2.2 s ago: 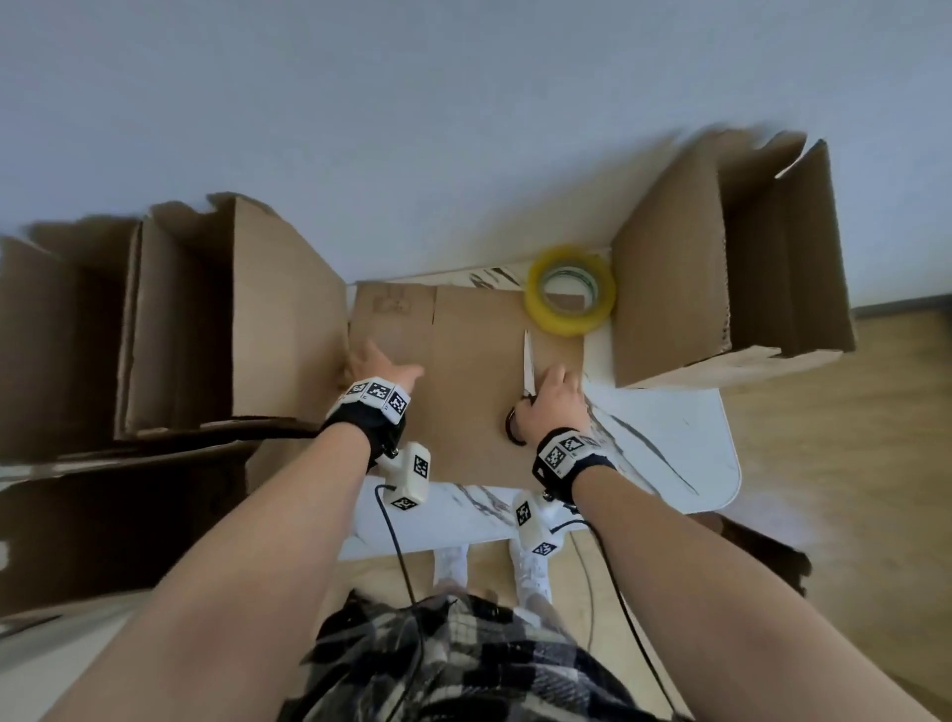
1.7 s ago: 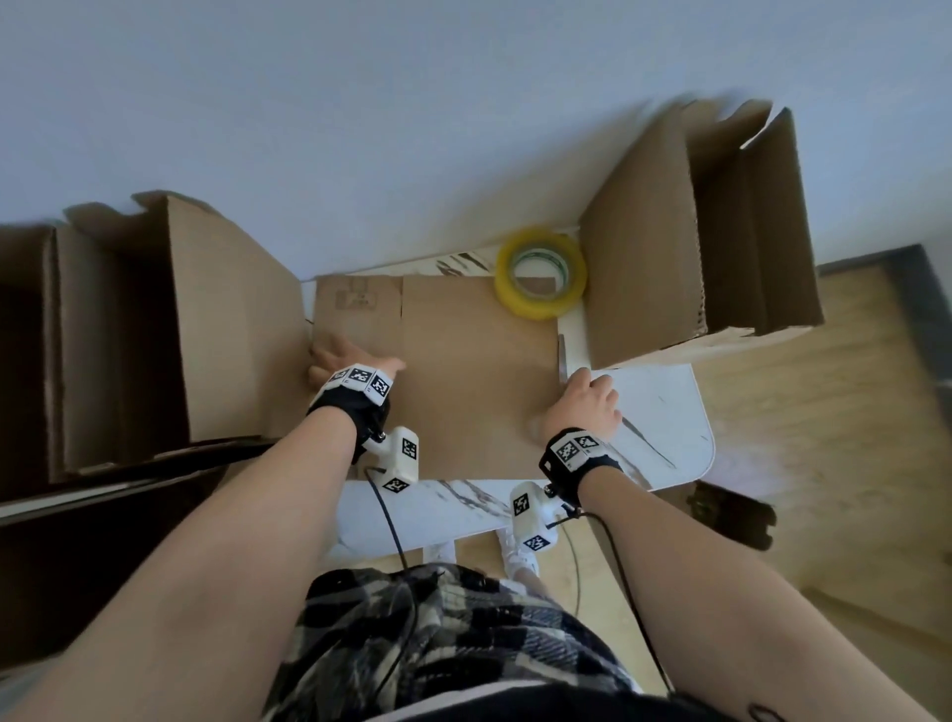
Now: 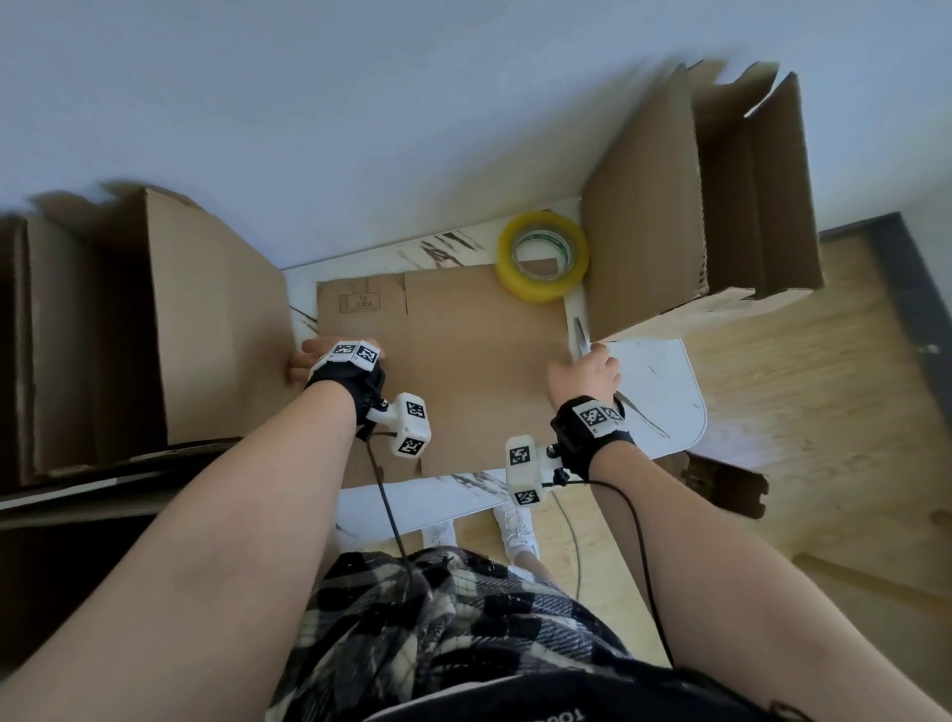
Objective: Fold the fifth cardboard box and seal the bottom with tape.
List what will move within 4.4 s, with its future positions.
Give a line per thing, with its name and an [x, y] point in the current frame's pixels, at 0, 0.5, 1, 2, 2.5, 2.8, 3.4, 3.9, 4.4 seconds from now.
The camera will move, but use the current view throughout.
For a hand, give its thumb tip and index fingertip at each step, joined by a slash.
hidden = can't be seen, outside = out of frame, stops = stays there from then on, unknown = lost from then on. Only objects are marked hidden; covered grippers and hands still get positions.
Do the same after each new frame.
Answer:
brown cardboard box: [446, 372] [451, 380] [429, 371] [419, 285] [462, 168] [486, 177] [470, 337] [450, 386] [464, 405]
black-handled scissors: [583, 351] [624, 391] [696, 560] stops
left hand: [376, 355]/[322, 354] [360, 396]/[363, 395] [281, 315]/[256, 334] [169, 233]/[125, 258] [182, 102]/[64, 102] [176, 76]/[219, 117] [327, 291]/[344, 306] [425, 445]/[351, 420] [450, 485]/[356, 447]
right hand: [563, 370]/[591, 354] [569, 384]/[576, 364] [527, 383]/[534, 348] [645, 254]/[616, 268] [735, 142]/[662, 148] [686, 150]/[632, 163] [570, 293]/[575, 283] [527, 365]/[548, 366] [557, 394]/[567, 372]

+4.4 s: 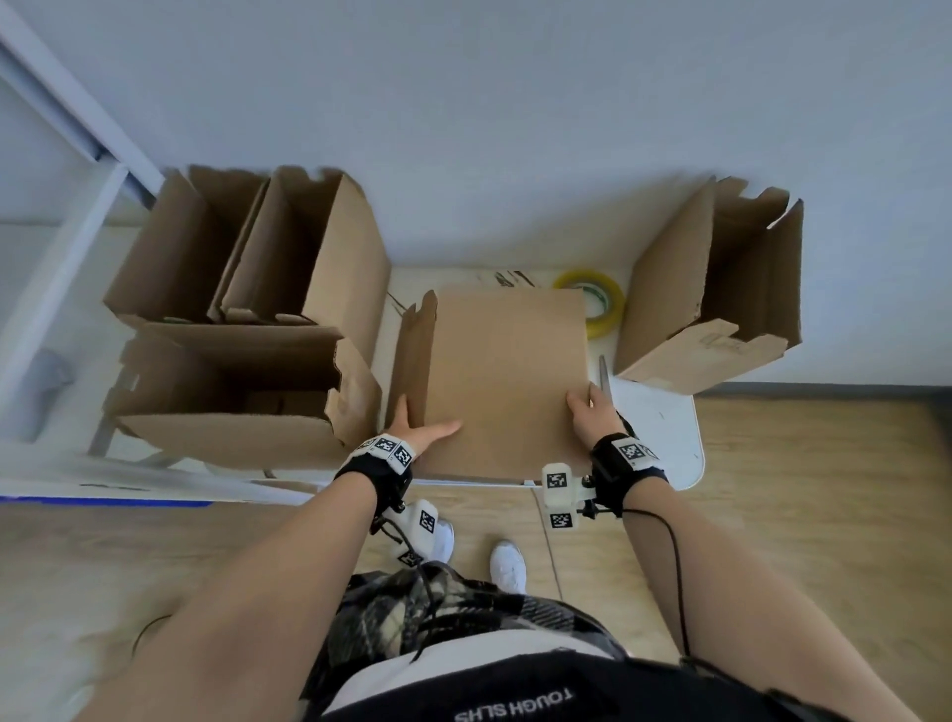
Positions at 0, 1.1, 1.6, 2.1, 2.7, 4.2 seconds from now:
brown cardboard box: [495, 384] [485, 325] [501, 308] [502, 296] [506, 293] [499, 288]
left hand: [469, 423]/[402, 396] [423, 284]/[381, 255] [412, 268]/[403, 241] [408, 265]/[417, 251] [447, 272]/[443, 255] [438, 281]/[422, 241]
right hand: [571, 393]/[585, 386] [600, 280]/[579, 295] [586, 306]/[589, 275] [570, 308]/[578, 285] [566, 331]/[565, 302] [554, 288]/[571, 306]

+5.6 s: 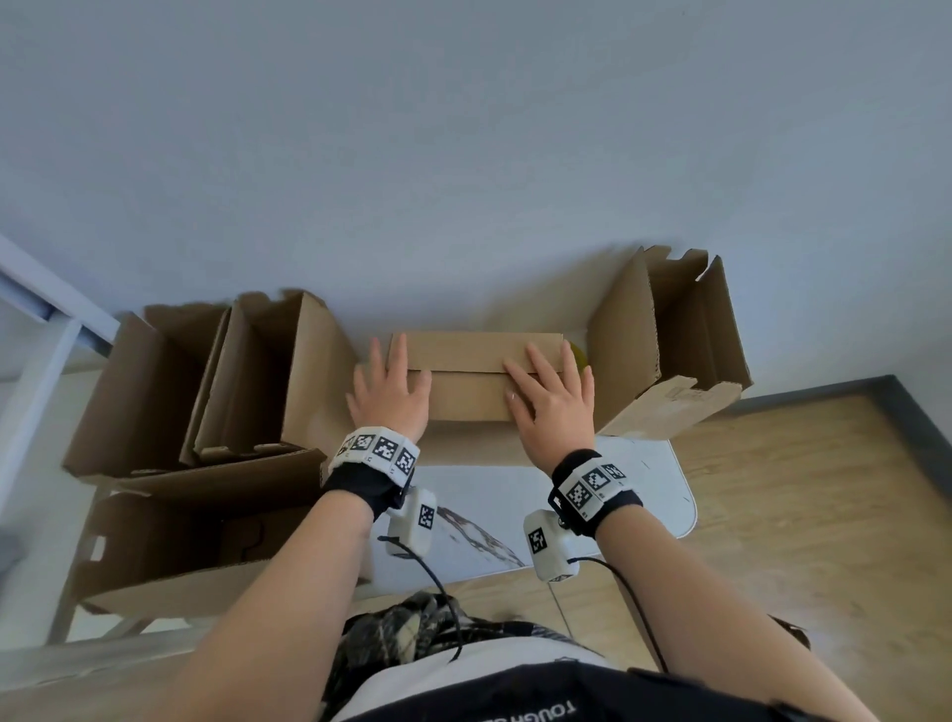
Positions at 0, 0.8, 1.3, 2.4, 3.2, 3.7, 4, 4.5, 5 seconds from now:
brown cardboard box: [476, 390] [466, 393] [458, 388] [452, 378] [457, 398] stops
yellow tape roll: [574, 357] [574, 357] [561, 362] [551, 378] [544, 281] [542, 301] [527, 312] [521, 328] [507, 351]
left hand: [423, 368]/[396, 333] [484, 376]/[476, 338] [488, 376]/[465, 333] [478, 370]/[452, 326] [495, 284]/[477, 267] [479, 281]/[469, 258] [454, 275]/[485, 297] [448, 264]/[487, 313] [512, 298]/[497, 327]
right hand: [512, 392]/[506, 362] [493, 403]/[494, 364] [572, 389]/[561, 360] [541, 380]/[551, 383] [608, 271]/[575, 272] [607, 287]/[558, 278] [590, 281]/[537, 306] [509, 332]/[529, 325] [524, 343]/[520, 329]

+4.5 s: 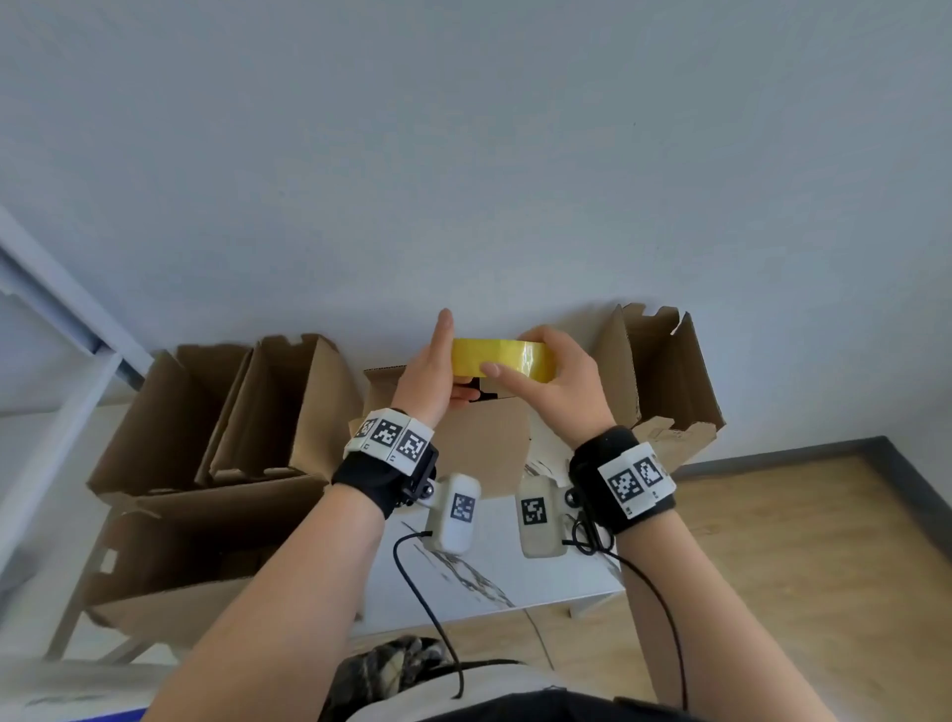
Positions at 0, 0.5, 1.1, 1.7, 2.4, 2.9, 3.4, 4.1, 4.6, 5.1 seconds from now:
yellow tape roll: [503, 359] [490, 376] [497, 374] [493, 375] [480, 375] [487, 340] [485, 349] [483, 345] [483, 343] [470, 352]
left hand: [444, 308]/[477, 351] [495, 334]/[484, 359] [489, 344]/[475, 366] [473, 327]/[473, 360] [461, 319]/[459, 351] [453, 291]/[460, 322] [483, 311]/[476, 332] [475, 301]/[471, 325] [444, 308]/[457, 312] [453, 318]/[456, 319]
right hand: [493, 361]/[512, 359] [505, 372]/[504, 363] [523, 353]/[512, 355] [519, 354]/[506, 353] [496, 355]/[488, 366] [525, 332]/[521, 344] [491, 339]/[496, 354] [486, 320]/[491, 339] [515, 337]/[513, 348] [477, 335]/[484, 357]

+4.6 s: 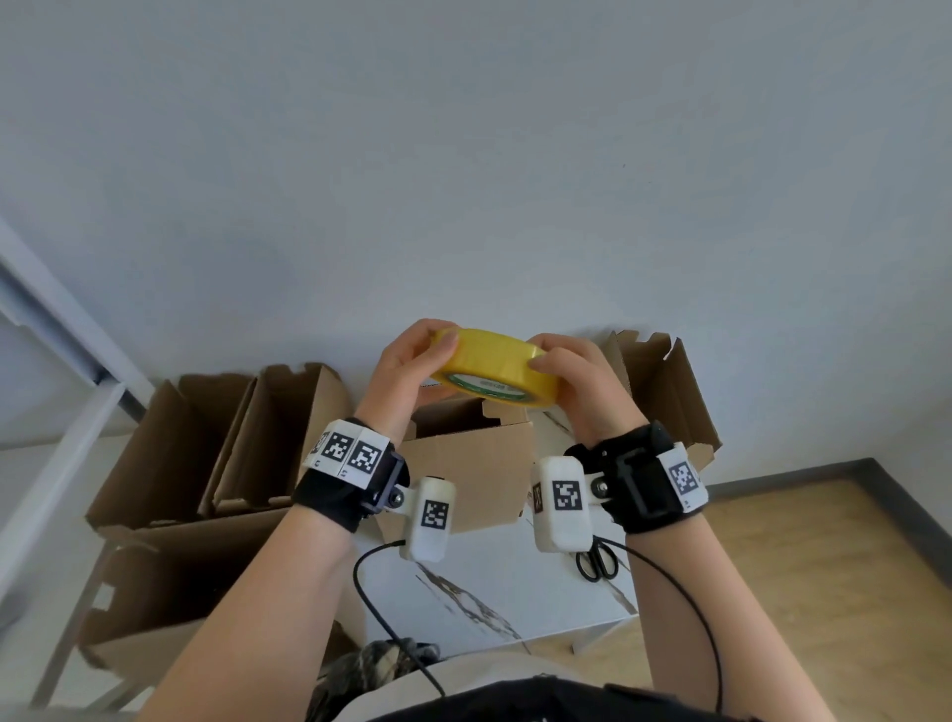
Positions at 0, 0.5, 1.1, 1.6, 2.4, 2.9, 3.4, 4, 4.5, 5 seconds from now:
yellow tape roll: [495, 366] [483, 375] [476, 366] [470, 368] [472, 372] [474, 373] [474, 372] [483, 378] [472, 381] [480, 377]
left hand: [456, 334]/[467, 338] [466, 343]/[467, 345] [445, 331]/[465, 317] [453, 333]/[457, 324] [462, 339]/[459, 330] [476, 338]/[467, 331] [454, 321]/[464, 320] [470, 331]/[475, 335] [446, 326]/[453, 324] [462, 320]/[454, 345]
right hand: [525, 361]/[522, 372] [489, 359]/[493, 381] [504, 366]/[501, 385] [498, 361]/[499, 391] [510, 354]/[492, 381] [499, 362]/[483, 373] [508, 380]/[493, 387] [497, 360]/[492, 393] [502, 373]/[491, 394] [506, 358]/[493, 378]

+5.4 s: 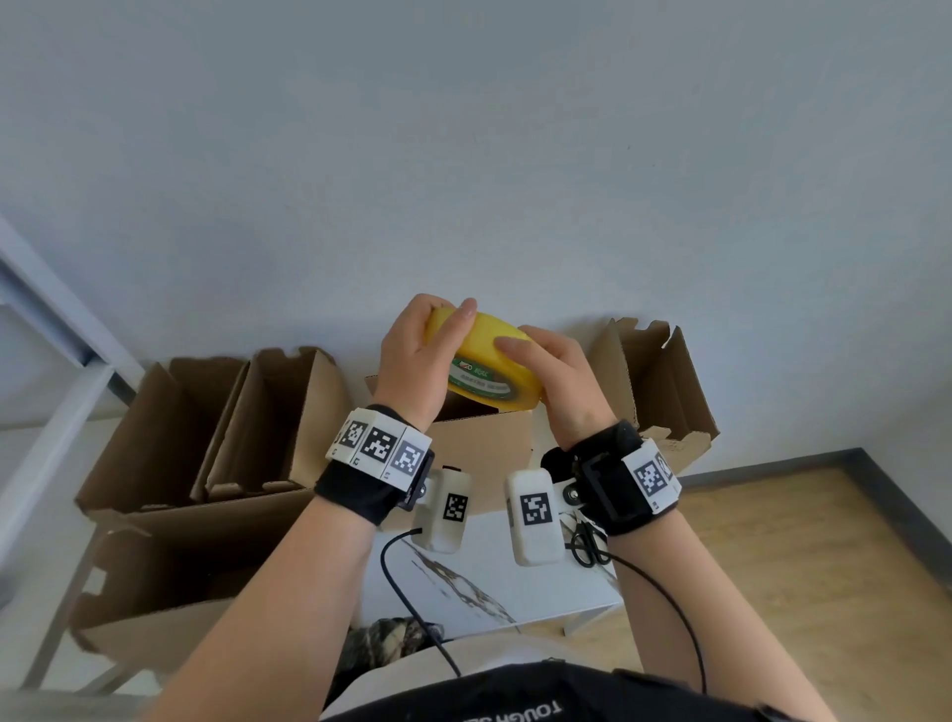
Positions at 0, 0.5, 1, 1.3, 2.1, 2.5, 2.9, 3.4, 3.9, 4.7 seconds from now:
yellow tape roll: [485, 360] [481, 355] [483, 359] [480, 348] [500, 356] [506, 366] [494, 360] [488, 364] [480, 354] [481, 374]
left hand: [465, 306]/[456, 331] [455, 307]/[464, 295] [489, 325]/[481, 321] [463, 311]/[477, 294] [490, 316]/[514, 306] [496, 314]/[508, 318] [473, 299]/[484, 297] [460, 306]/[467, 329] [458, 310]/[457, 328] [465, 313]/[459, 370]
right hand: [498, 341]/[493, 365] [514, 358]/[504, 375] [494, 341]/[491, 371] [519, 367]/[505, 371] [524, 348]/[509, 367] [515, 340]/[501, 371] [520, 343]/[495, 357] [517, 346]/[502, 373] [518, 327]/[505, 343] [491, 348]/[484, 357]

